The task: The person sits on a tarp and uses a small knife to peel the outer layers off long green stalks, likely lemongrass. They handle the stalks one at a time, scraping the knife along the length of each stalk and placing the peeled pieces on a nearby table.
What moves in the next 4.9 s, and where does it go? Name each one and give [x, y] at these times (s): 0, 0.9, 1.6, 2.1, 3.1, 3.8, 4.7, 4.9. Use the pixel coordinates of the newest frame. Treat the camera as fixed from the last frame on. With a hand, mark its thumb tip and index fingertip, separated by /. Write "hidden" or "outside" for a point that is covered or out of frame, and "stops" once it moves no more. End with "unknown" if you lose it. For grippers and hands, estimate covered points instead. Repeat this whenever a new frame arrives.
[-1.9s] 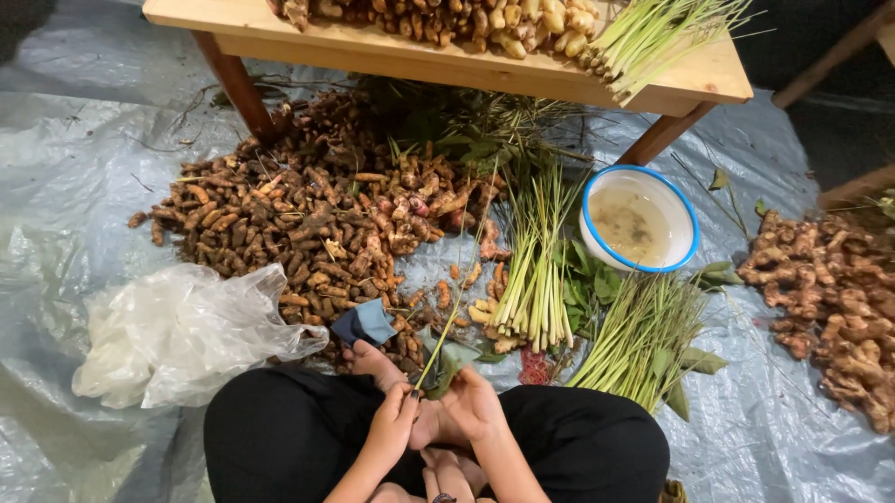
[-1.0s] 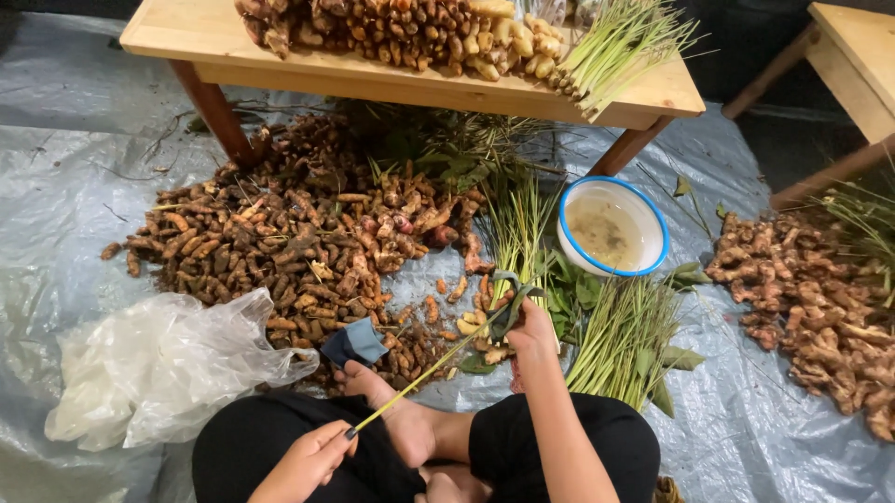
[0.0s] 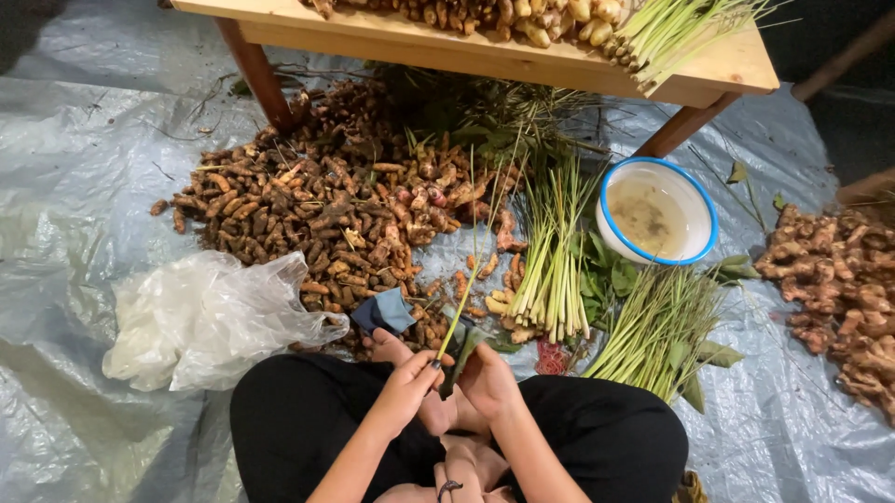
grey-green wiping cloth: [463, 356] [435, 378] [440, 387] [443, 383] [448, 397] [463, 397] [713, 110] [667, 94]
lemongrass stalk with thin leaves: [471, 279] [361, 253] [361, 245] [338, 260] [403, 232] [516, 257] [854, 41] [745, 32]
left hand: [437, 361]/[453, 366] [420, 316]/[440, 322] [424, 330]/[439, 331] [422, 328]/[434, 331] [451, 343]/[462, 342] [500, 338]/[516, 312] [444, 381]/[440, 382] [447, 384]/[442, 387]
right hand: [471, 338]/[455, 341] [444, 373]/[444, 390] [443, 386]/[433, 383] [453, 379]/[461, 394] [452, 392]/[443, 378] [466, 393]/[465, 390] [736, 103]/[774, 82] [692, 80]/[696, 65]

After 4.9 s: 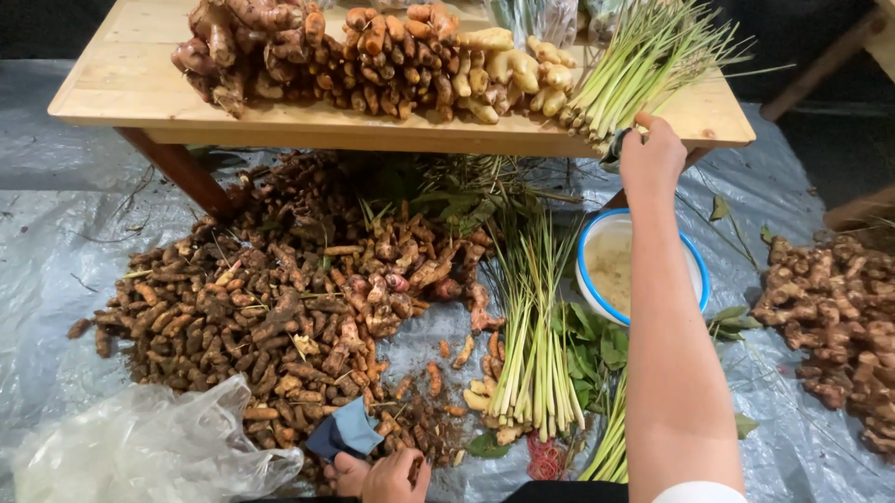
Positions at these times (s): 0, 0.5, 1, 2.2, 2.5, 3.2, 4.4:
grey-green wiping cloth: [617, 145] [614, 140] [572, 254] [485, 416] [589, 412] [550, 416] [465, 433]
lemongrass stalk with thin leaves: [685, 81] [659, 68] hidden hidden hidden hidden hidden
left hand: [428, 459]/[423, 463] [433, 457]/[428, 459] [428, 447]/[417, 460] [430, 389]/[429, 389] [466, 401]/[469, 392] [484, 387]/[473, 382] [429, 461]/[434, 458]
right hand: [640, 132]/[642, 115] [634, 131]/[629, 119] [587, 232]/[591, 220] [495, 436]/[496, 416] [608, 407]/[592, 409] [564, 402]/[561, 411] [477, 405]/[461, 401]

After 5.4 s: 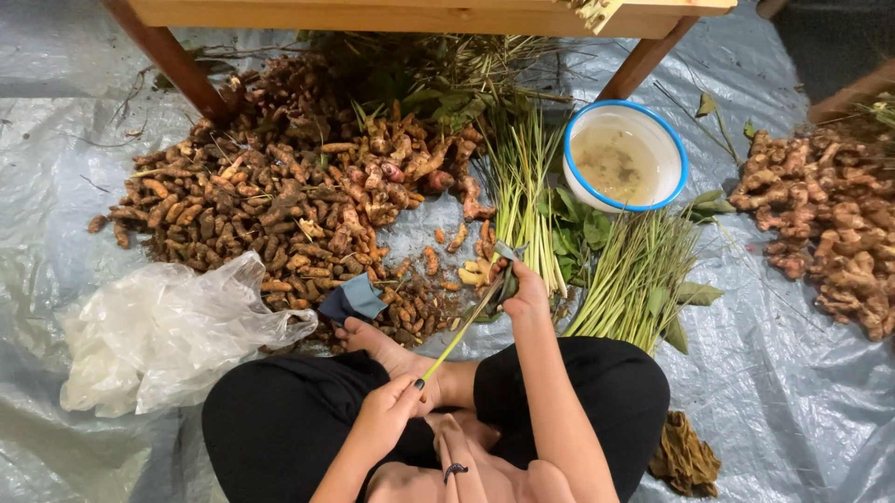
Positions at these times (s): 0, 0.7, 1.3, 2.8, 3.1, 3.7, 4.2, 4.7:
grey-green wiping cloth: [501, 279] [505, 283] [479, 300] [427, 357] [425, 354] [449, 352] [481, 322] [454, 339]
lemongrass stalk with brownish tips: [478, 310] [447, 266] [478, 299] [367, 241] [356, 251] [362, 237] [348, 249] [368, 227]
left hand: [416, 388]/[423, 404] [401, 359]/[414, 370] [451, 343]/[459, 337] [419, 302]/[428, 312] [400, 298]/[411, 312] [435, 322]/[438, 299] [427, 305]/[423, 296] [448, 312]/[441, 302]
right hand: [515, 261]/[508, 259] [528, 263]/[508, 261] [488, 284]/[479, 274] [434, 341]/[431, 358] [430, 357]/[428, 369] [454, 347]/[456, 365] [487, 316]/[484, 345] [455, 340]/[450, 343]

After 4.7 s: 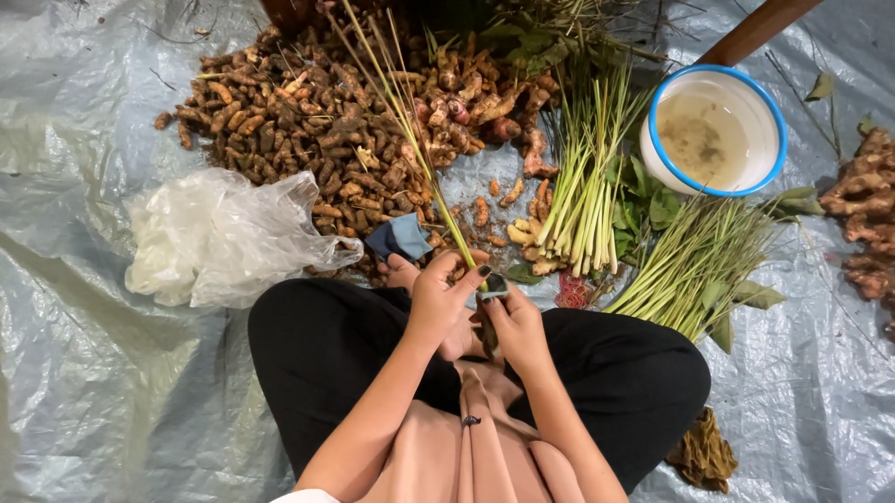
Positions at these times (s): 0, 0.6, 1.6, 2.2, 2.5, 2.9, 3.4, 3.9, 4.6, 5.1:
grey-green wiping cloth: [491, 296] [525, 294] [535, 256] [508, 249] [527, 251] [519, 236] [565, 193] [606, 205] [531, 242] [489, 267]
lemongrass stalk with brownish tips: [424, 165] [495, 176] [537, 197] [519, 251] [530, 262] [516, 262] [521, 249] [473, 198] [538, 213] [469, 230]
left hand: [493, 268]/[488, 257] [473, 271]/[483, 247] [487, 276]/[496, 277] [494, 293]/[495, 287] [487, 311]/[487, 309] [461, 319]/[462, 316] [440, 320]/[452, 311] [410, 289]/[420, 295] [500, 290]/[495, 285] [474, 234]/[487, 238]
right hand: [492, 298]/[486, 300] [551, 267]/[528, 273] [536, 256]/[542, 250] [519, 266]/[519, 258] [538, 257]/[536, 255] [537, 238]/[534, 238] [583, 196]/[580, 198] [620, 214]/[613, 202] [527, 246]/[521, 234] [485, 276]/[477, 268]

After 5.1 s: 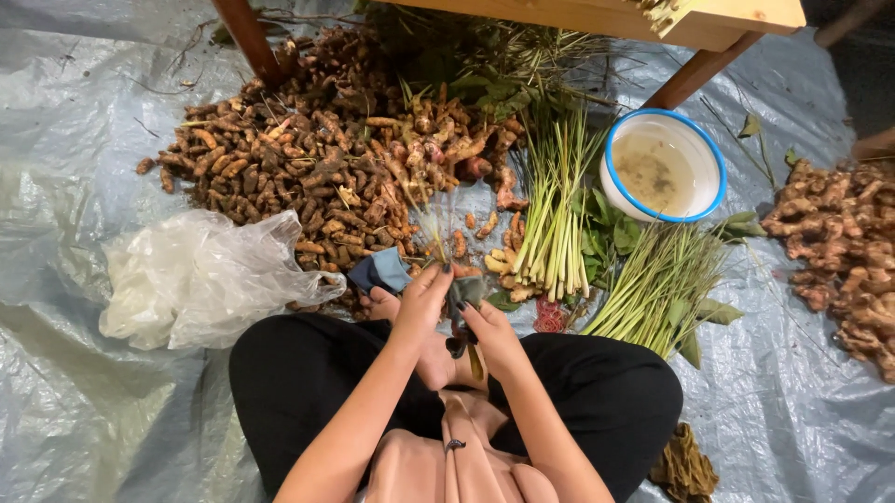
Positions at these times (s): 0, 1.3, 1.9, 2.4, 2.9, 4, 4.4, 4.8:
grey-green wiping cloth: [466, 300] [470, 318] [468, 329] [524, 302] [696, 36] [561, 294] [592, 323] [561, 313]
lemongrass stalk with brownish tips: [445, 265] [415, 195] [441, 195] [555, 164] outside hidden hidden hidden
left hand: [449, 269]/[462, 272] [459, 259]/[474, 262] [467, 257]/[484, 265] [510, 272]/[506, 219] [405, 322]/[410, 320] [413, 322]/[416, 312] [423, 322]/[431, 331] [476, 316]/[476, 307]
right hand: [462, 309]/[454, 301] [463, 317]/[470, 331] [467, 335]/[463, 335] [518, 299]/[511, 297] [698, 39]/[725, 16] [564, 282]/[557, 288] [598, 317]/[597, 313] [562, 310]/[576, 310]

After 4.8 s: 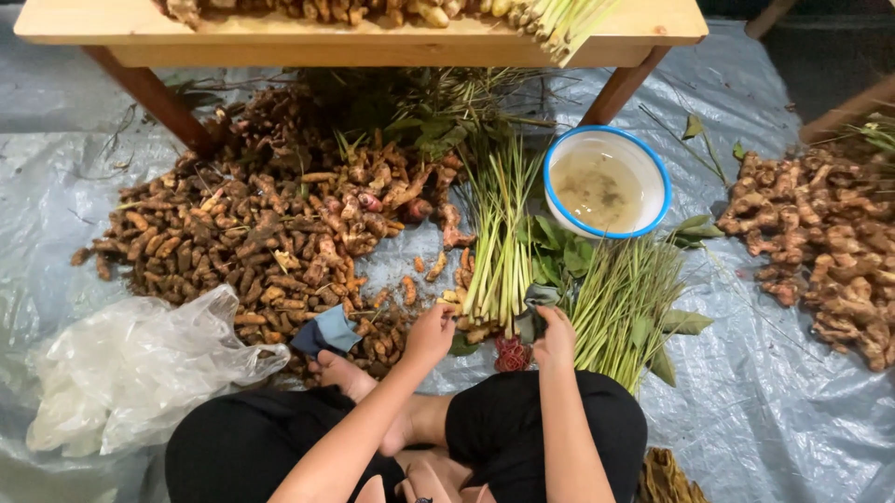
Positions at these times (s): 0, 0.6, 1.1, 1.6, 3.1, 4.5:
grey-green wiping cloth: [537, 307] [517, 316] [519, 301] [466, 304] [530, 254] [476, 307]
green lemongrass stalk: hidden [467, 256] [431, 269] [472, 291] [477, 317] [501, 240]
left hand: [454, 321]/[454, 313] [445, 317]/[445, 311] [399, 356]/[404, 360] [435, 365]/[436, 371] [382, 416]/[385, 439] [451, 348]/[454, 357]
right hand: [536, 305]/[551, 303] [529, 304]/[530, 308] [528, 296]/[523, 291] [518, 298]/[495, 324] [538, 254]/[531, 248] [516, 286]/[471, 278]

